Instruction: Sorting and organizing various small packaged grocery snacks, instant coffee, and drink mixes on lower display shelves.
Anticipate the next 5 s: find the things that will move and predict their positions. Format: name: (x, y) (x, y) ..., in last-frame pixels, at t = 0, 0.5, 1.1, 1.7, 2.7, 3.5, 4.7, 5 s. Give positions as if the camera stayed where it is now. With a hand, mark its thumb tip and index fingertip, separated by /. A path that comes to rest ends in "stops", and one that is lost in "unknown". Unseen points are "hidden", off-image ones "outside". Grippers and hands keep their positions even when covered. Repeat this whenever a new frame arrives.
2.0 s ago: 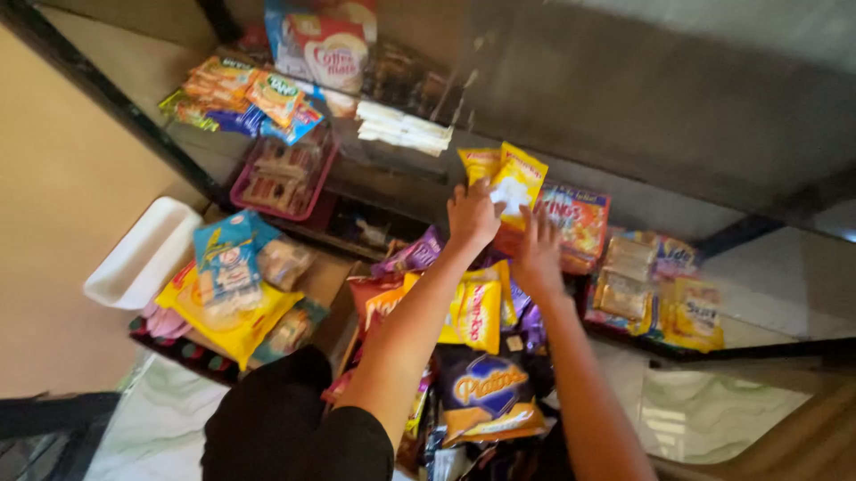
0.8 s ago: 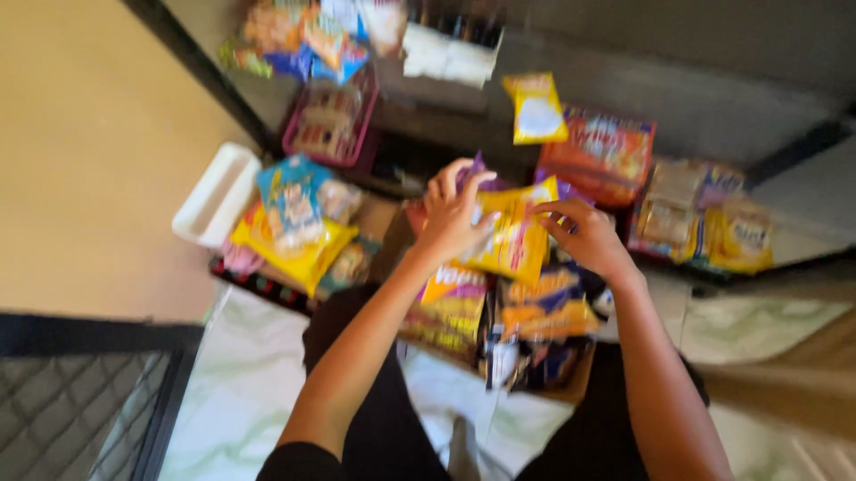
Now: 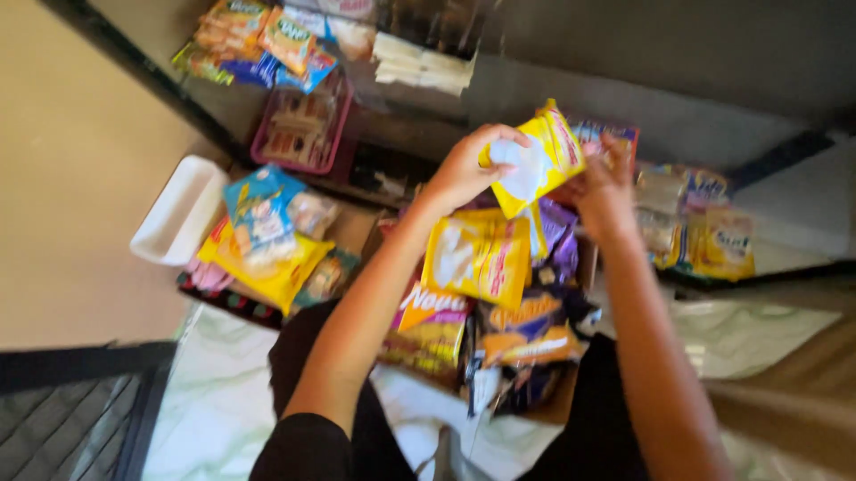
yellow Krem-Top packet: (535, 159) (490, 275) stops
stack of Kopiko coffee sachets: (425, 47) (425, 47) (425, 47) (458, 57) (601, 160) (615, 122) stops
black Kopiko twin sachet: hidden hidden hidden hidden hidden (549, 262) (539, 237) outside
left hand: (511, 167)/(518, 142) (474, 253)/(468, 212) (482, 205)/(473, 160) (434, 75)/(401, 55) (551, 148)/(538, 151) (520, 299)/(505, 223) (502, 231)/(478, 172) (769, 171)/(763, 63)
right hand: (586, 155)/(604, 141) (546, 257)/(544, 248) (546, 204)/(545, 186) (543, 34)/(544, 44) (643, 174)/(672, 153) (568, 282)/(607, 213) (593, 244)/(619, 226) outside

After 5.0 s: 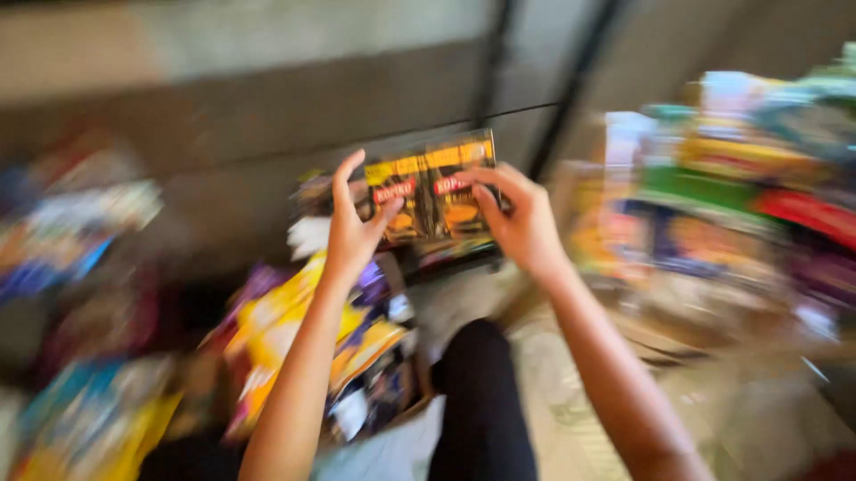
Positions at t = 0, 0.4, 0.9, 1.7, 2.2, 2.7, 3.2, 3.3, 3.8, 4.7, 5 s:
black Kopiko twin sachet: (431, 195) outside outside hidden hidden hidden hidden hidden outside stops
black Kopiko twin sachet: hidden hidden hidden hidden (377, 187) (407, 196) (415, 234) (417, 243) (748, 43) outside (826, 51)
left hand: (402, 202)/(363, 156) outside outside (440, 222)/(440, 202) (342, 251)/(340, 218) (359, 267)/(356, 230) (405, 233)/(412, 236) (400, 224)/(428, 237) (690, 56)/(686, 26) outside/(791, 65) outside/(841, 27)
right hand: (481, 188)/(480, 163) outside outside (473, 218)/(472, 195) (389, 197)/(383, 174) (419, 218)/(419, 218) (432, 259)/(423, 233) (443, 276)/(429, 254) (754, 109)/(752, 32) outside (837, 101)/(845, 35)

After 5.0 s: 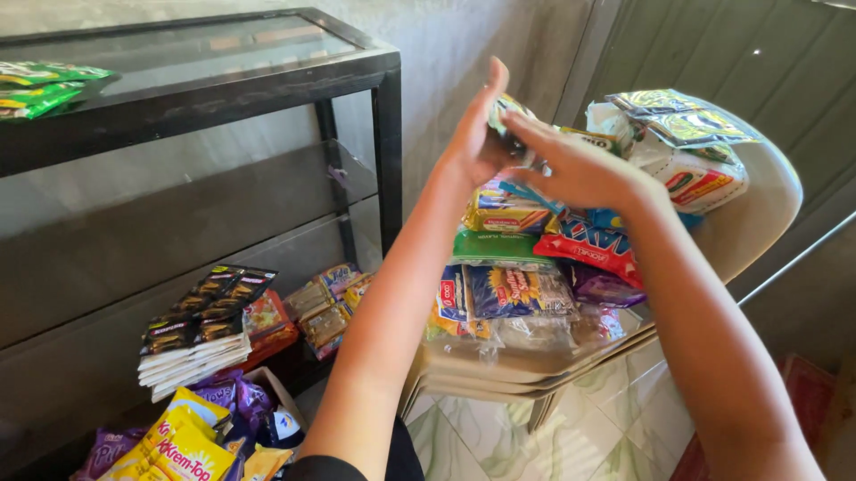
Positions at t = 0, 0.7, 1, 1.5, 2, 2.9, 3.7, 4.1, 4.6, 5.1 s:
black Kopiko twin sachet: (511, 131) (485, 168) (527, 187) (513, 187) (509, 174) hidden hidden hidden hidden hidden
black Kopiko twin sachet: hidden hidden hidden hidden hidden hidden (176, 396) (187, 438) outside (417, 186)
black Kopiko twin sachet: hidden hidden hidden hidden hidden hidden (121, 415) outside outside outside
left hand: (496, 93)/(522, 109) (476, 154)/(465, 118) (513, 155)/(498, 141) (514, 178)/(512, 152) (521, 197)/(514, 150) (227, 404)/(213, 382) (174, 407)/(179, 401) outside outside (375, 228)/(387, 188)
right hand: (525, 168)/(511, 122) (540, 152)/(537, 150) (545, 147)/(541, 140) (518, 191)/(520, 153) (523, 155)/(531, 121) (245, 351)/(221, 326) (196, 432)/(177, 429) (217, 417)/(225, 404) (189, 450)/(175, 436) (458, 153)/(424, 133)

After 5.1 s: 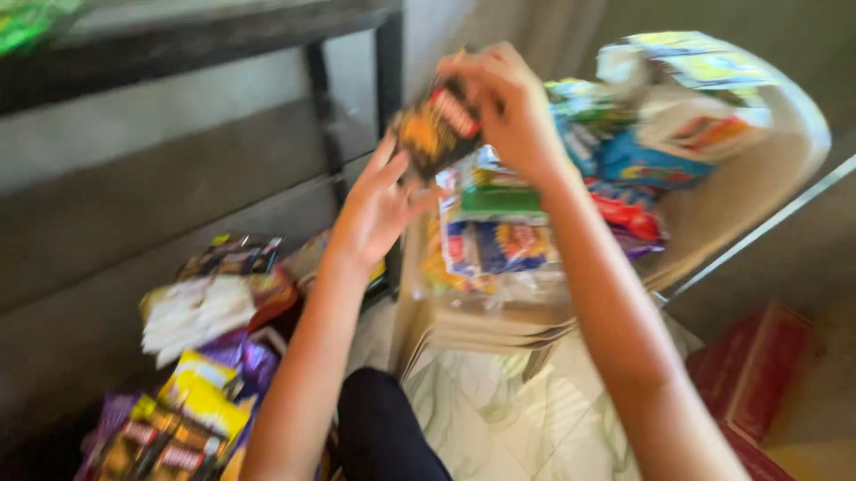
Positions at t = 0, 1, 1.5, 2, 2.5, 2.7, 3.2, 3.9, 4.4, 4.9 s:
yellow Krem-Top packet: (203, 398) (203, 398) (203, 398) (203, 398) (203, 398) (203, 398) (203, 398) (203, 398) (174, 404) (249, 306)
black Kopiko twin sachet: (439, 123) (613, 104) hidden hidden hidden hidden hidden hidden hidden hidden
black Kopiko twin sachet: (158, 448) (158, 448) (158, 448) (158, 448) (158, 448) outside (126, 456) (116, 460) (148, 465) (174, 425)
black Kopiko twin sachet: hidden hidden hidden (262, 259) (229, 305) (235, 358) (263, 315) (181, 469) hidden hidden
left hand: (400, 163)/(407, 125) (534, 91)/(526, 64) (297, 283)/(299, 255) (265, 343)/(249, 305) (178, 357)/(106, 344) (156, 428)/(154, 400) (213, 449)/(175, 410) (120, 455)/(134, 437) (168, 454)/(118, 453) (192, 428)/(94, 430)
right hand: (480, 90)/(449, 68) (545, 92)/(537, 54) (312, 278)/(288, 255) (275, 269)/(279, 246) (250, 310)/(259, 306) (263, 339)/(268, 349) (282, 308)/(260, 297) outside (194, 424)/(202, 366) (281, 292)/(281, 278)

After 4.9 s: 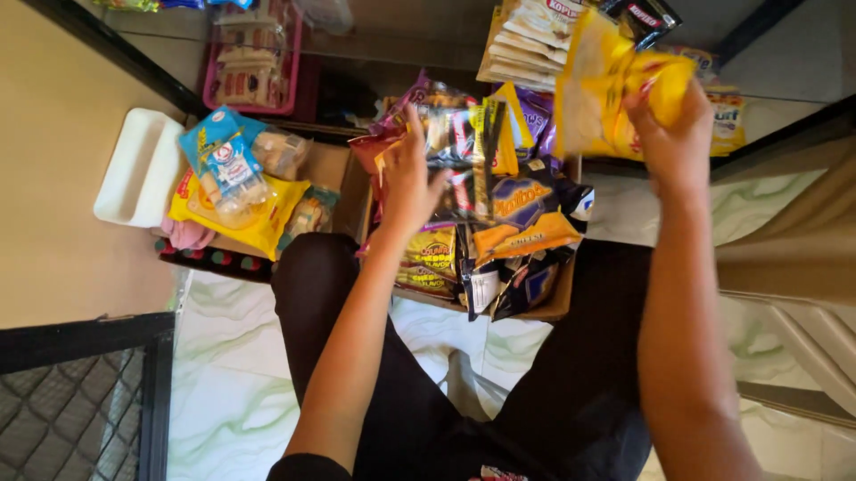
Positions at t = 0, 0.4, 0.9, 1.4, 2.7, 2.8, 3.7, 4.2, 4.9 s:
yellow Krem-Top packet: (615, 96) (563, 147) (537, 143) (565, 135) stops
black Kopiko twin sachet: (457, 158) (462, 165) (456, 172) (472, 161) (421, 194) (421, 194) (458, 146) hidden hidden
black Kopiko twin sachet: (645, 17) (645, 17) (645, 17) (645, 17) (610, 14) (636, 27) (594, 48) (467, 168) (464, 209)
left hand: (451, 167)/(400, 106) (454, 184)/(447, 127) (465, 195)/(468, 155) (473, 185)/(477, 143) (617, 95)/(619, 66) (623, 96)/(625, 66) (444, 189)/(445, 156) (445, 175)/(441, 134) (509, 67)/(522, 75)
right hand: (632, 102)/(649, 85) (572, 143)/(592, 127) (552, 174)/(568, 137) (556, 143)/(585, 105) (577, 119)/(588, 75) (597, 112)/(607, 73) (614, 56)/(615, 44) (488, 157)/(478, 130) (552, 87)/(554, 60)

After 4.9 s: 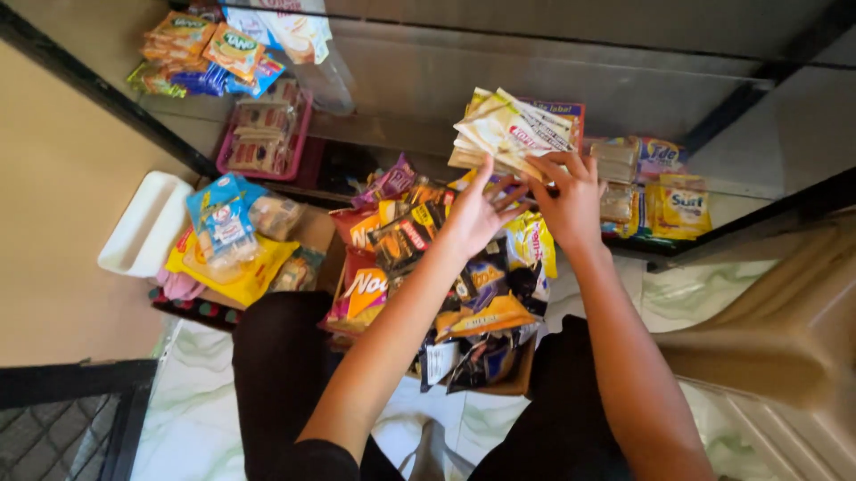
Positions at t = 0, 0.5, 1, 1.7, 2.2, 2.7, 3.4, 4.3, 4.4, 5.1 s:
cream Kopiko Blanca sachet: (515, 136) (430, 207) (417, 265) (437, 263) (437, 263) hidden hidden hidden hidden hidden
cream Kopiko Blanca sachet: hidden (518, 141) (518, 141) (527, 137) (480, 187) (455, 232) (436, 251) hidden hidden hidden
cream Kopiko Blanca sachet: hidden hidden hidden hidden hidden (517, 141) (524, 138) (469, 227) (468, 226) (437, 248)
left hand: (490, 162)/(506, 166) (438, 202)/(446, 182) (448, 285)/(449, 250) (513, 180)/(520, 181) (408, 192)/(418, 152) (422, 243)/(424, 209) (510, 188)/(523, 192) (435, 242)/(433, 210) (433, 241)/(430, 203) (521, 181)/(510, 177)
right hand: (528, 184)/(530, 161) (509, 201)/(522, 162) (487, 219)/(480, 210) (541, 188)/(543, 152) (532, 235)/(499, 225) (494, 250)/(476, 233) (550, 178)/(547, 162) (483, 267)/(476, 254) (492, 245)/(481, 235) (551, 174)/(542, 163)

